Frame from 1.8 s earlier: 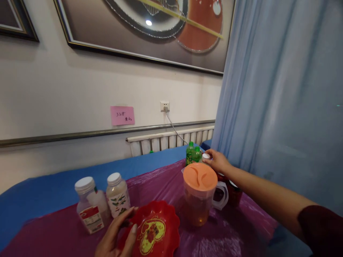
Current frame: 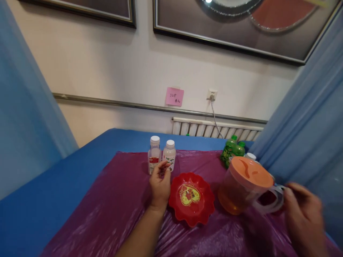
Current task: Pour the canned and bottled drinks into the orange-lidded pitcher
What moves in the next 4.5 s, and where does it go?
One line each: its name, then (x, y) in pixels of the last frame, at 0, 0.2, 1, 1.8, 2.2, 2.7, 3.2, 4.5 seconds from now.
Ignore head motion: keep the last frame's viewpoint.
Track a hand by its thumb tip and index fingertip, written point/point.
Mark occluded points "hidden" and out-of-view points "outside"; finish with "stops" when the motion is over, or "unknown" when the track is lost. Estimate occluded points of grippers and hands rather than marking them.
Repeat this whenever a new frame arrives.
plastic bottle with green leaf label: (169, 157) (169, 157) (173, 157) (189, 174) (182, 170) (174, 165) (173, 165) (179, 169)
white bottle cap: (170, 143) (170, 143) (180, 144) (188, 165) (196, 184) (196, 184) (185, 187) (228, 211)
left hand: (169, 167)/(166, 162) (167, 168)/(164, 162) (169, 171)/(164, 162) (189, 181)/(184, 164) (184, 175)/(178, 161) (181, 171)/(170, 159) (181, 171)/(168, 158) (186, 175)/(176, 162)

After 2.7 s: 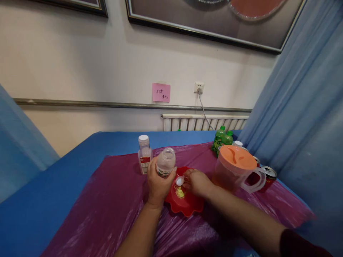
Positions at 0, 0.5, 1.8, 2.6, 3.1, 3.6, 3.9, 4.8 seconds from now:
plastic bottle with green leaf label: (166, 163) (165, 163) (171, 166) (141, 163) (153, 161) (153, 160) (153, 156) (176, 159)
white bottle cap: (180, 181) (175, 182) (217, 198) hidden hidden hidden hidden hidden
red scalloped plastic dish: (184, 193) (184, 193) (184, 193) (184, 193) (189, 198) (188, 188) (180, 179) (183, 184)
left hand: (172, 167)/(160, 157) (172, 167)/(158, 157) (178, 170)/(167, 160) (154, 165)/(129, 159) (162, 165)/(146, 158) (163, 165)/(148, 159) (163, 161)/(148, 155) (181, 162)/(169, 154)
right hand: (184, 185)/(184, 182) (178, 187)/(178, 183) (215, 205)/(213, 202) (154, 186)/(155, 179) (176, 187)/(174, 175) (194, 213)/(191, 211) (179, 202)/(174, 198) (257, 196)/(267, 187)

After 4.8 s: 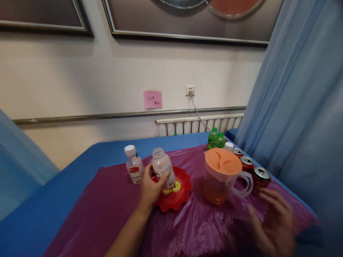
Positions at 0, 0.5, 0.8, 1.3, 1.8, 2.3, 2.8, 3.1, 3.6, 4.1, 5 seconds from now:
plastic bottle with green leaf label: (163, 169) (168, 175) (169, 177) (170, 179) stops
clear pitcher with orange lid: (220, 176) (219, 177) (212, 176) (198, 173) (196, 172) (196, 170) (197, 169) (196, 169) (198, 170) (197, 169) (200, 170)
left hand: (167, 172)/(157, 164) (169, 184)/(162, 168) (170, 186)/(163, 169) (171, 189)/(166, 173) (173, 191)/(167, 173) stops
right hand: (244, 206)/(254, 196) (241, 177)/(239, 179) (234, 163)/(232, 169) (209, 147)/(218, 156) (200, 147)/(217, 152) (196, 146)/(214, 149) (196, 145)/(212, 148) (195, 146)/(211, 148) (196, 146)/(213, 148) (195, 147)/(212, 149) (199, 146)/(215, 149)

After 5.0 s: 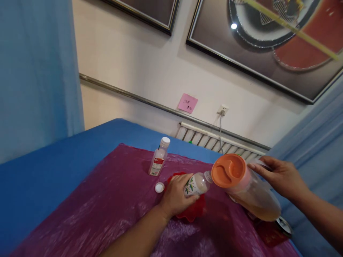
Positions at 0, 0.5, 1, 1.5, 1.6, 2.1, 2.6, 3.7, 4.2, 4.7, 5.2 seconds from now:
plastic bottle with green leaf label: (196, 184) (196, 185) (196, 185) (195, 184) (194, 182) (186, 172) (188, 172) (176, 162) (176, 163) (172, 162) (194, 181)
white bottle cap: (160, 188) (160, 188) (160, 188) (160, 188) (160, 188) hidden hidden hidden hidden hidden (216, 170)
clear pitcher with orange lid: (245, 187) (245, 188) (244, 189) (241, 191) (242, 192) (255, 200) (260, 201) stops
left hand: (195, 197)/(195, 177) (195, 197)/(195, 176) (195, 197)/(195, 176) (195, 192)/(194, 175) (194, 188)/(189, 170) (190, 176)/(182, 164) (192, 178)/(183, 165) (182, 171)/(168, 161) (181, 171)/(167, 161) (179, 170)/(166, 160) (195, 188)/(191, 170)
right hand: (248, 165)/(260, 174) (248, 165)/(258, 174) (248, 167)/(259, 176) (263, 176)/(260, 185) (266, 186)/(262, 193) (279, 204)/(274, 216) (304, 227)/(293, 222) unknown

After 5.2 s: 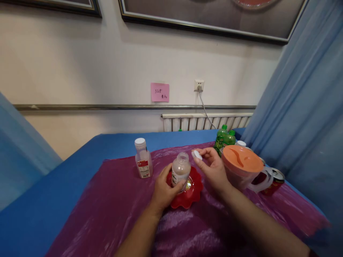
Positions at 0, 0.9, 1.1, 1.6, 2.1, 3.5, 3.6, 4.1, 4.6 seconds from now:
plastic bottle with green leaf label: (181, 173) (184, 180) stops
white bottle cap: (197, 155) (195, 167) (195, 166) (193, 165) (194, 166) (197, 169) (196, 168) (195, 169) (193, 166)
left hand: (182, 180)/(175, 164) (185, 192)/(185, 170) (185, 191)/(185, 169) (184, 189)/(182, 168) (184, 192)/(184, 169) (186, 194)/(185, 170) (186, 194)/(185, 170) (185, 194)/(185, 170) (184, 192)/(182, 168)
right hand: (195, 158)/(200, 156) (196, 172)/(190, 161) (194, 171)/(194, 161) (197, 170)/(192, 157) (198, 171)/(193, 159) (198, 174)/(193, 165) (198, 173)/(194, 164) (199, 175)/(191, 164) (197, 174)/(195, 156)

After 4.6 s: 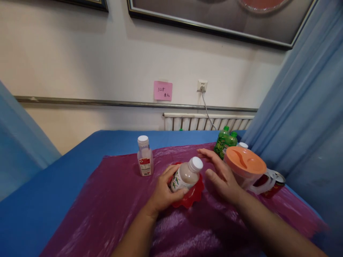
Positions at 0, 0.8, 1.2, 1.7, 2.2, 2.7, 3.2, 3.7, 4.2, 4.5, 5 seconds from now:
plastic bottle with green leaf label: (185, 178) (185, 184) (186, 183) (187, 183) (187, 183) (185, 181) (184, 179) (186, 181) (182, 172) (180, 171) (179, 171)
white bottle cap: (196, 164) (198, 168) (199, 167) (200, 168) (200, 168) (197, 166) (196, 164) (198, 165) (185, 155) (181, 152) (179, 152)
clear pitcher with orange lid: (241, 173) (241, 173) (241, 173) (241, 173) (241, 173) (241, 173) (241, 173) (241, 173) (241, 173) (240, 173) (230, 171)
left hand: (186, 190)/(185, 167) (187, 195)/(187, 168) (187, 195)/(186, 168) (188, 196)/(188, 169) (188, 197)/(189, 170) (187, 194)/(186, 167) (185, 190)/(185, 167) (187, 191)/(187, 168) (183, 180)/(176, 161) (183, 177)/(173, 160) (182, 177)/(172, 159)
right hand: (202, 172)/(199, 154) (205, 173)/(193, 161) (202, 172)/(193, 160) (202, 174)/(196, 163) (193, 179)/(199, 161) (196, 171)/(199, 153) (198, 170)/(196, 152) (197, 168)/(197, 161) (270, 169)/(271, 162) (267, 168)/(265, 180) (256, 164)/(253, 173)

